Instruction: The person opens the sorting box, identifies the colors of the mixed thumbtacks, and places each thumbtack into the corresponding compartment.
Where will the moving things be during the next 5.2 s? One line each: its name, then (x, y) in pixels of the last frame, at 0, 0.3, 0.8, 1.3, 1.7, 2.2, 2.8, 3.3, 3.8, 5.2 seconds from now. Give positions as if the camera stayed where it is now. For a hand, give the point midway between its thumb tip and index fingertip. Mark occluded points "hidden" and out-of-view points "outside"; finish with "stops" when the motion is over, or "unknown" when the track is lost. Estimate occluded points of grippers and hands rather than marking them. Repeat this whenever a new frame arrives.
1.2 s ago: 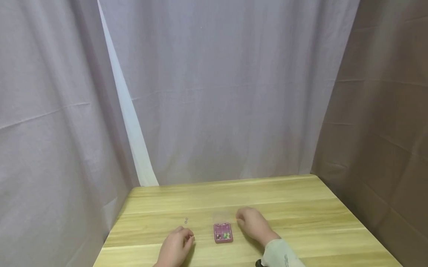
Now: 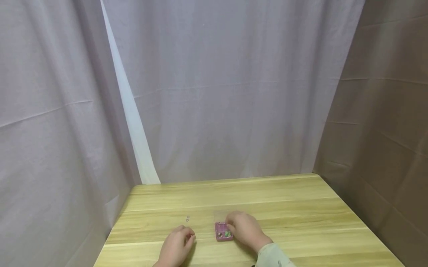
left hand: (202, 236) (202, 235) (202, 235) (203, 235) (203, 235) (204, 236) (202, 236) (188, 219) (194, 222) (196, 222)
right hand: (234, 224) (238, 221) (248, 214) (245, 216) (247, 219) (238, 222) (232, 225) (240, 218) (245, 215) (246, 217)

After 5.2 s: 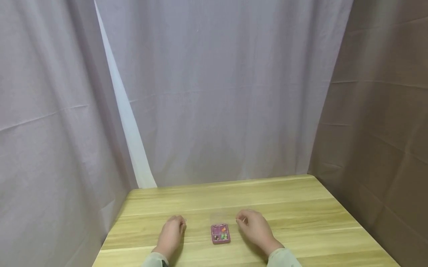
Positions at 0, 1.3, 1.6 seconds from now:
purple thumbtack: (183, 224) (216, 231) (216, 231)
left hand: (193, 225) (205, 222) unknown

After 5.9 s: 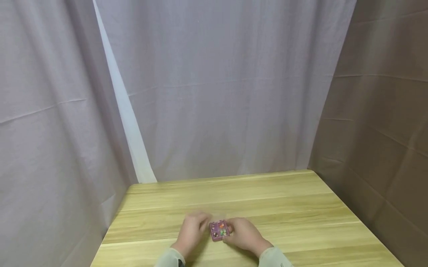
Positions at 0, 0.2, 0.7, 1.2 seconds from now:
left hand: (218, 218) (220, 223) (223, 231) unknown

